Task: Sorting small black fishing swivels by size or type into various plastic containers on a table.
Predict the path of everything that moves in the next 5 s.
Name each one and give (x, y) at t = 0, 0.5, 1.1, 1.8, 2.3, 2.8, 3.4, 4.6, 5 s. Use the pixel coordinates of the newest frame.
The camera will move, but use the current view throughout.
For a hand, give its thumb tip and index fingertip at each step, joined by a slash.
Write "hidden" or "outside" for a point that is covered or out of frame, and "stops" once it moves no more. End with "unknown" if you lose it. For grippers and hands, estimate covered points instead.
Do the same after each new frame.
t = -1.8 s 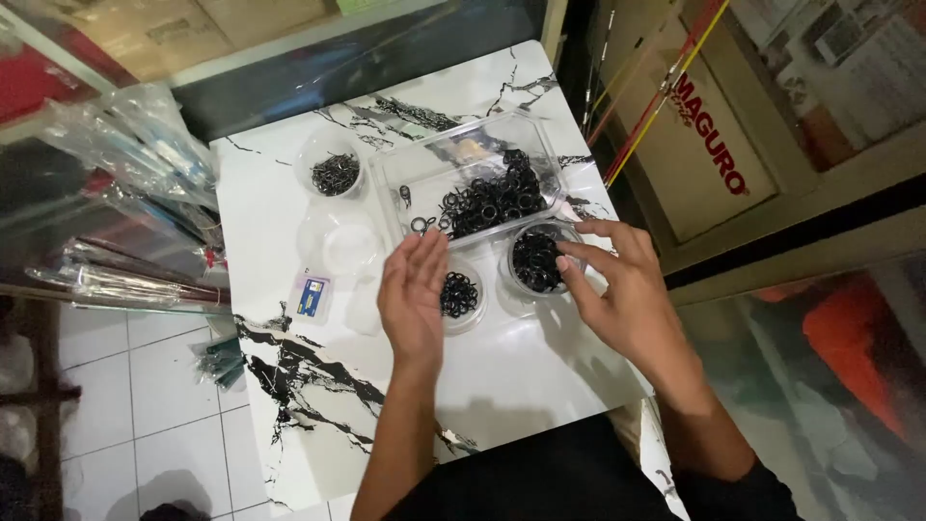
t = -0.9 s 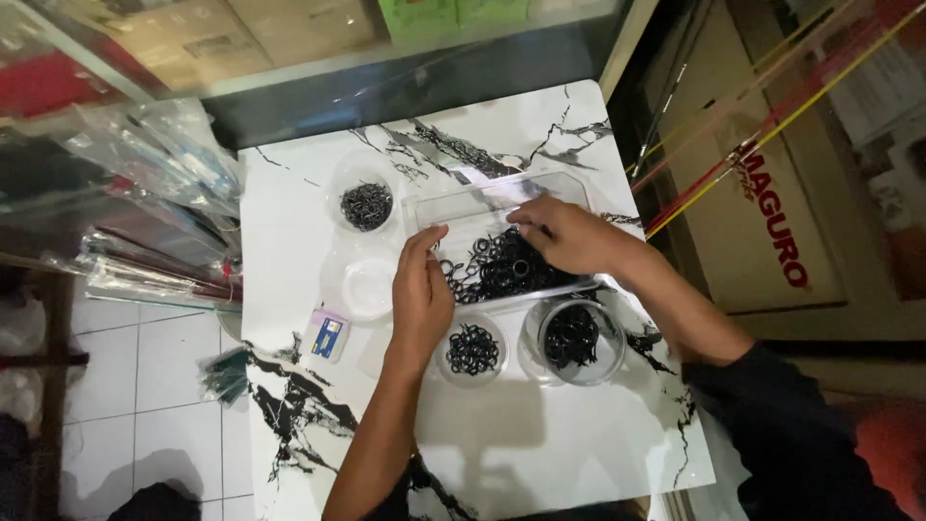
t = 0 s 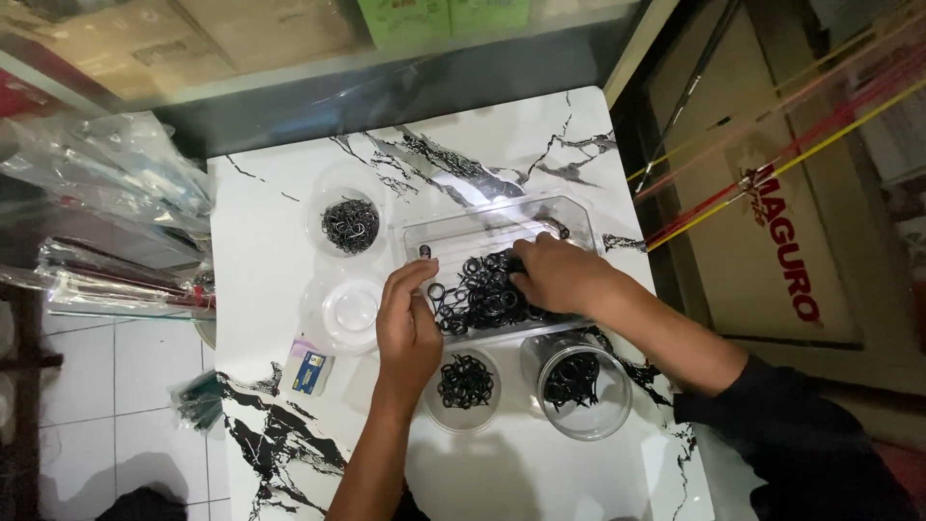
left hand: (409, 293)/(437, 270) (406, 295)/(430, 270) (402, 296)/(426, 272) (405, 295)/(427, 272) (404, 294)/(427, 272) (403, 294)/(427, 272) (409, 293)/(428, 272) (449, 266)/(474, 255) (450, 272)/(466, 246)
right hand: (517, 282)/(517, 259) (492, 288)/(472, 269) (460, 325)/(451, 294) (469, 323)/(463, 309) (461, 315)/(455, 308) (463, 301)/(456, 298) (467, 288)/(461, 281) (465, 265)/(461, 244) (469, 266)/(462, 252)

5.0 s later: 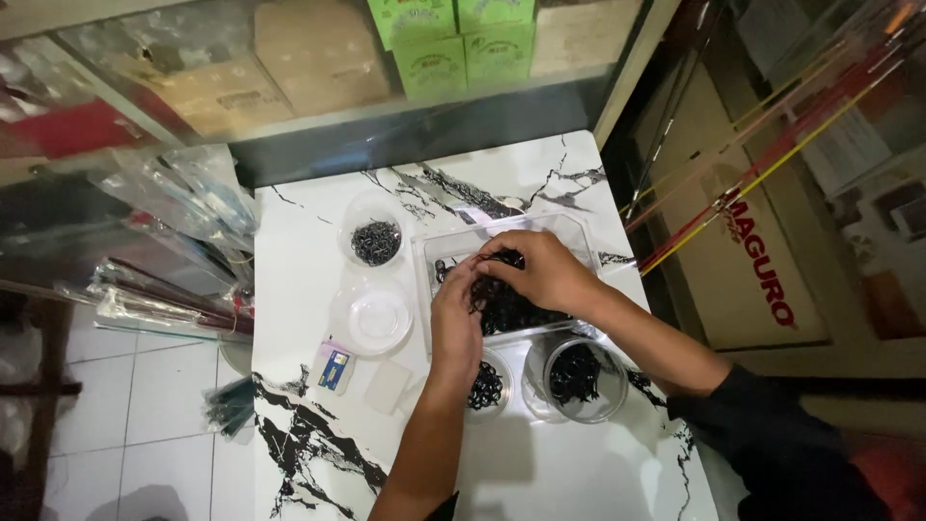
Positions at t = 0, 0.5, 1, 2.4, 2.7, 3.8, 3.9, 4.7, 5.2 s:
handful of black fishing rings: (495, 278) (502, 263) (482, 285) (469, 335) (455, 367) (454, 409) (458, 409) (507, 411) (507, 408)
left hand: (465, 273)/(479, 254) (448, 271)/(458, 245) (439, 273)/(462, 259) (444, 317)/(465, 281) (429, 344)/(450, 308) (430, 394)/(447, 362) (435, 394)/(452, 362) (484, 392)/(513, 354) (486, 390)/(513, 354)
right hand: (482, 266)/(476, 254) (483, 276)/(479, 264) (462, 286)/(454, 264) (483, 339)/(461, 333) (475, 372)/(453, 363) (458, 454)/(450, 448) (468, 458)/(459, 446) (529, 429)/(530, 410) (580, 412)/(583, 406)

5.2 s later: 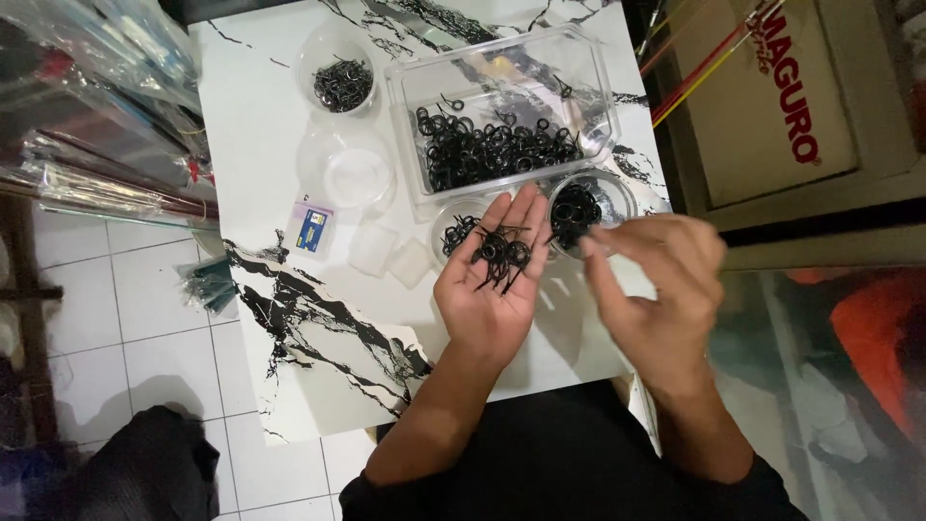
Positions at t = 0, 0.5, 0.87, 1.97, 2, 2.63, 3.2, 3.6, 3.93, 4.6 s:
handful of black fishing rings: (502, 255) (508, 267) (447, 287) (433, 287) (435, 285) (426, 290) (418, 294) (424, 305) stops
left hand: (479, 236)/(509, 196) (488, 244)/(520, 202) (423, 265)/(451, 224) (399, 265)/(435, 230) (399, 265)/(436, 229) (395, 266)/(434, 237) (373, 278)/(410, 242) (382, 292)/(417, 260) (380, 294)/(415, 262) (375, 292)/(419, 249)
right hand: (585, 243)/(590, 232) (541, 250)/(535, 245) (502, 250)/(498, 238) (437, 273)/(433, 268) (440, 271)/(436, 265) (412, 284)/(412, 278) (474, 280)/(470, 265) (560, 279)/(569, 267) (547, 265)/(558, 263) (441, 297)/(442, 283)

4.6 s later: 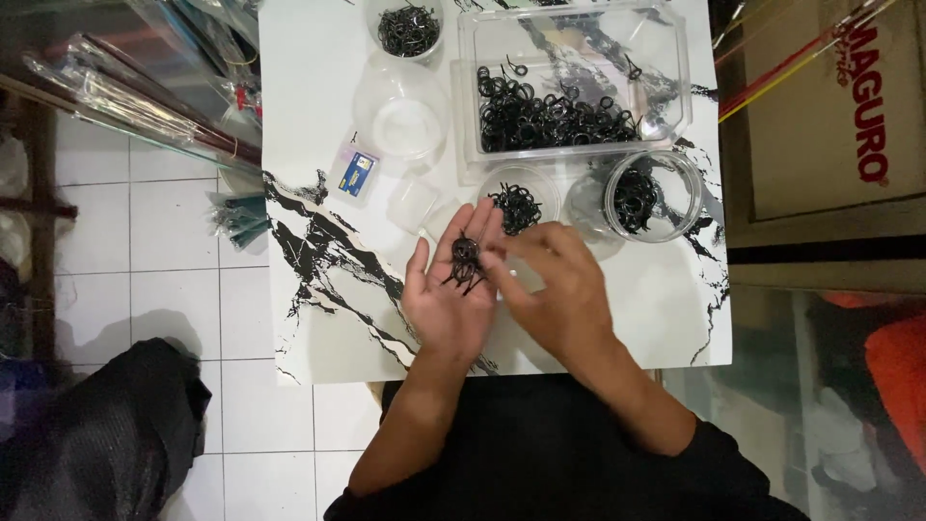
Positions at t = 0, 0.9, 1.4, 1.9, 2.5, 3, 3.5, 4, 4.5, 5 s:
handful of black fishing rings: (466, 263) (515, 237) (557, 226) (568, 233) (559, 228) (546, 230) (494, 239) hidden hidden hidden
large black fishing ring: hidden hidden hidden hidden hidden hidden hidden (481, 249) (471, 246) (510, 253)
large black fishing ring: hidden hidden hidden hidden hidden hidden hidden (460, 238) (448, 237) (485, 234)
left hand: (421, 242)/(470, 207) (465, 206)/(519, 179) (514, 198)/(571, 166) (525, 206)/(582, 176) (513, 196)/(569, 169) (511, 203)/(562, 169) (455, 221)/(504, 186) (416, 226)/(462, 191) (402, 228)/(448, 189) (441, 220)/(488, 185)
right hand: (491, 256)/(496, 240) (624, 220)/(632, 212) (570, 257)/(581, 237) (576, 243)/(585, 217) (656, 212)/(691, 186) (569, 244)/(570, 233) (511, 251)/(507, 244) (505, 225)/(502, 219) (489, 233)/(495, 218) (521, 254)/(518, 239)

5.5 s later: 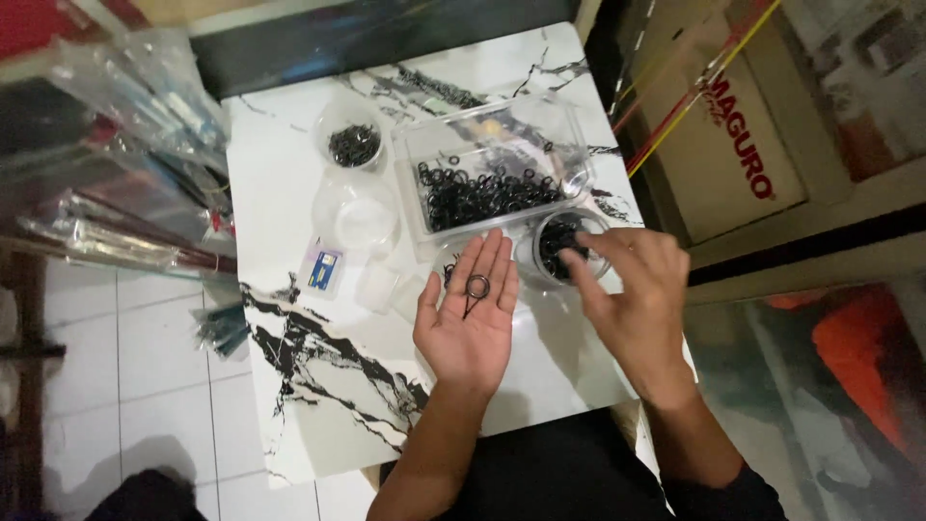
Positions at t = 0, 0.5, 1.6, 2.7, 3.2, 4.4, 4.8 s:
large black fishing ring: (477, 288) (506, 293) hidden hidden hidden hidden hidden
left hand: (435, 275)/(478, 239) (466, 279)/(512, 240) (407, 218)/(416, 197) (420, 195)/(442, 173) (419, 196)/(440, 173) (409, 203)/(411, 174) (411, 203)/(413, 174)
right hand: (569, 254)/(579, 239) (517, 307)/(513, 283) (596, 218)/(597, 207) (493, 180)/(492, 165) (488, 167)/(494, 152) (438, 218)/(434, 198) (444, 209)/(443, 204)

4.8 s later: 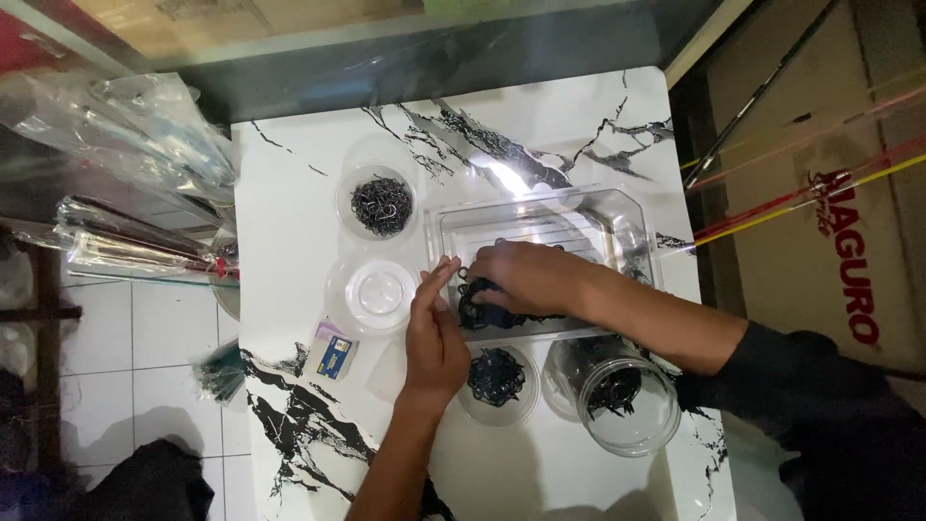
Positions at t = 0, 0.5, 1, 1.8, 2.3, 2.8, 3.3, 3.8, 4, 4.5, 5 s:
small round plastic cup of black rings: (496, 382) (496, 382) (496, 382) (496, 382) (496, 382) (496, 382) (496, 382) (496, 382) (491, 379) (490, 381) (470, 379)
handful of black fishing rings: (482, 297) (488, 295) (498, 287) (503, 301) (488, 293) (489, 316) (490, 311) (432, 371) (413, 400) (411, 408) (402, 410)
left hand: (440, 301)/(447, 270) (438, 301)/(447, 269) (439, 302)/(450, 269) (460, 262)/(495, 242) (469, 261)/(488, 251) (464, 272)/(500, 245) (465, 281)/(485, 282) (409, 348)/(430, 325) (390, 380)/(411, 355) (389, 388)/(410, 365) (378, 392)/(399, 368)
right hand: (478, 301)/(476, 287) (493, 294)/(490, 291) (507, 277)/(492, 274) (514, 302)/(487, 298) (485, 327)/(460, 296) (532, 356)/(476, 313) (530, 348)/(491, 314) (526, 492)/(502, 471) (500, 463)/(500, 422) (495, 442)/(500, 431) (484, 444)/(527, 386)

